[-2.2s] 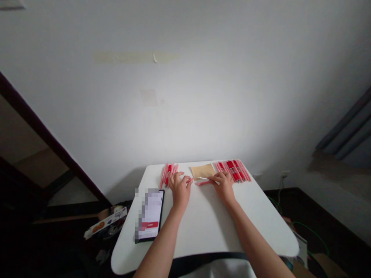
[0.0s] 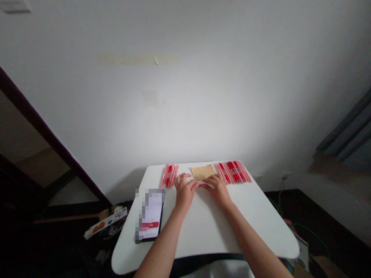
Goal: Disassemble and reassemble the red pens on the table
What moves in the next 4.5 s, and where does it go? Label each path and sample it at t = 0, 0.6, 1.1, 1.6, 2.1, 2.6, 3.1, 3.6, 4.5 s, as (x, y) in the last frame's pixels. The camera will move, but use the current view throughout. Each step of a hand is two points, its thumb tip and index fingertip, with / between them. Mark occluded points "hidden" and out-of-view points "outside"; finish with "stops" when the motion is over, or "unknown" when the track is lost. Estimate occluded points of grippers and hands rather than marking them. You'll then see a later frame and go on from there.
red pen: (202, 185) (202, 185) (202, 185) (202, 185) (202, 185) (204, 185) (209, 178) (208, 178) (203, 180)
left hand: (197, 184)/(197, 183) (196, 184)/(197, 183) (195, 183)/(194, 181) (195, 183)/(194, 182) (191, 181)/(191, 180) (191, 182)/(190, 181) (190, 182)/(190, 180) (192, 182)/(191, 181) (194, 183)/(194, 182)
right hand: (203, 185)/(202, 182) (206, 183)/(204, 183) (207, 183)/(205, 183) (210, 181)/(206, 177) (210, 182)/(207, 179) (209, 183)/(208, 182) (215, 176)/(213, 177) (216, 176)/(213, 177) (210, 179)/(208, 178)

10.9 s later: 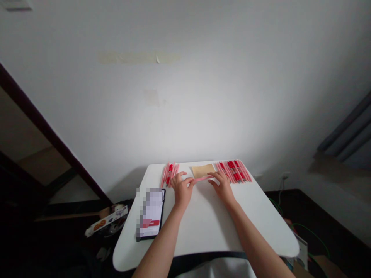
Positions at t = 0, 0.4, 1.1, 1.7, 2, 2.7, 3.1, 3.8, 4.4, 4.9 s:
red pen: (202, 178) (202, 179) (202, 179) (203, 178) (204, 178) (206, 178) (217, 178) (223, 180) stops
right hand: (210, 179)/(208, 174) (210, 179)/(208, 177) (210, 179)/(208, 177) (214, 176)/(211, 175) (214, 176)/(211, 175) (216, 175)/(214, 177) (226, 170)/(224, 172) (235, 169)/(232, 179) stops

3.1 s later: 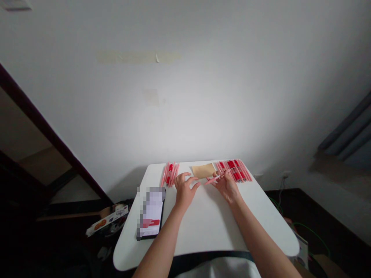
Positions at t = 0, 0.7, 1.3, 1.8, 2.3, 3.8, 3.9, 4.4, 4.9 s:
brown paper sheet: (204, 171) (204, 171) (204, 171) (204, 171) (204, 171) (208, 182) (208, 182) stops
right hand: (226, 169)/(224, 172) (235, 169)/(233, 178) stops

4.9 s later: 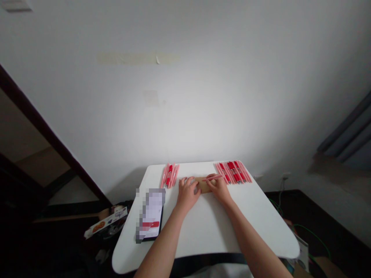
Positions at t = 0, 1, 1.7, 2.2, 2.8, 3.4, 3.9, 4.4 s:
red pen: (216, 178) (216, 178) (217, 177) (220, 177) (226, 172) (227, 178) stops
right hand: (206, 180)/(205, 180) (207, 180)/(205, 182) (209, 180)/(207, 181) (210, 178)/(209, 178) (220, 173)/(219, 173) (240, 170)/(230, 178) (240, 169)/(231, 182) (237, 169)/(228, 180)

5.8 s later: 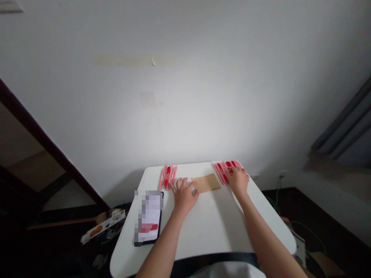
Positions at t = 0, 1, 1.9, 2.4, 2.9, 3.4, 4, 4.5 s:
brown paper sheet: (206, 183) (206, 183) (200, 181) (199, 175) (197, 171) stops
left hand: (198, 191)/(196, 183) (198, 191)/(196, 183) (194, 188)/(192, 181) (194, 188)/(192, 181) (191, 185)/(188, 178) (190, 185)/(186, 178) (189, 186)/(186, 181) (179, 182)/(178, 179)
right hand: (228, 171)/(226, 169) (230, 171)/(229, 170) (209, 185)/(208, 185) (207, 178)/(206, 179) (203, 174)/(203, 176) (209, 179)/(206, 178) (208, 185)/(205, 186) (208, 185)/(206, 186)

